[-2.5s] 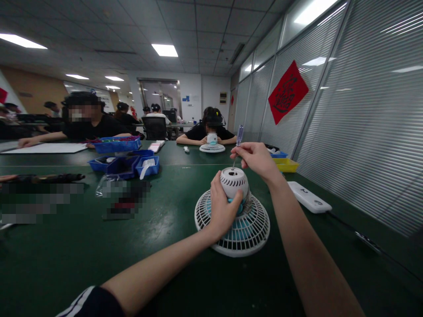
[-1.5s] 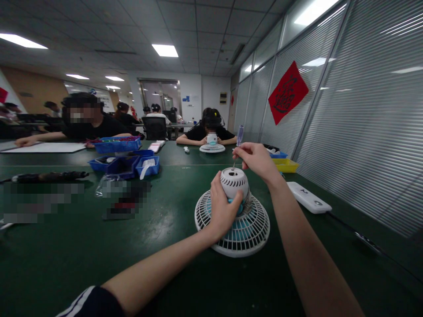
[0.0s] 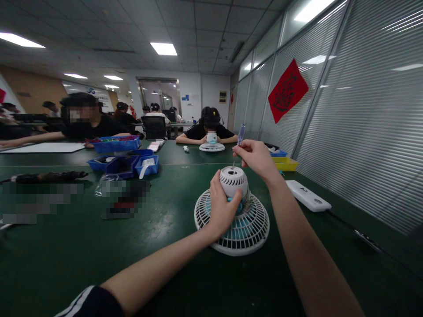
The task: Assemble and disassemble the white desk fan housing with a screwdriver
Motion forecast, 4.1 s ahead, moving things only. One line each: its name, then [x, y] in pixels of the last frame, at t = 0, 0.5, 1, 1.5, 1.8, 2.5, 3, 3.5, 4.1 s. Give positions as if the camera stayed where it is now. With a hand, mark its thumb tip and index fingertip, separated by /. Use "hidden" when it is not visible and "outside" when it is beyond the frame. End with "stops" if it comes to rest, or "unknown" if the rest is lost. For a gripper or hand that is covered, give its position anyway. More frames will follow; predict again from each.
purple-handled screwdriver: [239, 143] [236, 143] [243, 143] [254, 130] [250, 132] [243, 143] [244, 143] [244, 143] [247, 139]
round turquoise fan cap: hidden hidden hidden [229, 205] [229, 205] [230, 205] [226, 202] [223, 201] [213, 177]
left hand: [236, 190]/[220, 171] [236, 190]/[221, 171] [235, 190]/[221, 169] [219, 157]/[220, 167] [226, 192]/[221, 199] [225, 207]/[219, 211] [218, 202]/[218, 204] [217, 199]/[214, 203] [211, 173]/[203, 181]
right hand: [233, 148]/[234, 154] [230, 148]/[233, 154] [238, 149]/[239, 156] [246, 137]/[249, 144] [244, 140]/[246, 146] [239, 150]/[239, 156] [240, 150]/[240, 156] [240, 150]/[237, 155] [242, 145]/[241, 150]

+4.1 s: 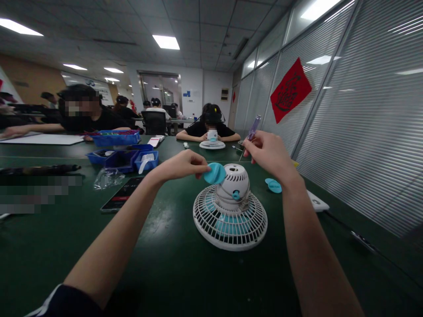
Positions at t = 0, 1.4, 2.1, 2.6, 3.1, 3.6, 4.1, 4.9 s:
purple-handled screwdriver: [250, 137] [249, 159] stops
round turquoise fan cap: [214, 173] [233, 167] stops
left hand: [212, 170]/[204, 178] [219, 166]/[228, 163] [218, 168]/[227, 166] [218, 169]/[226, 168] [217, 169]/[226, 169] [217, 172]/[226, 169] [216, 172]/[226, 170] [213, 170]/[221, 173]
right hand: [244, 143]/[243, 148] [241, 164]/[242, 162] [240, 166]/[242, 164] [239, 167]/[241, 164] [238, 167]/[242, 165] [238, 168]/[243, 166] [237, 168]/[242, 165] [234, 166]/[244, 166]

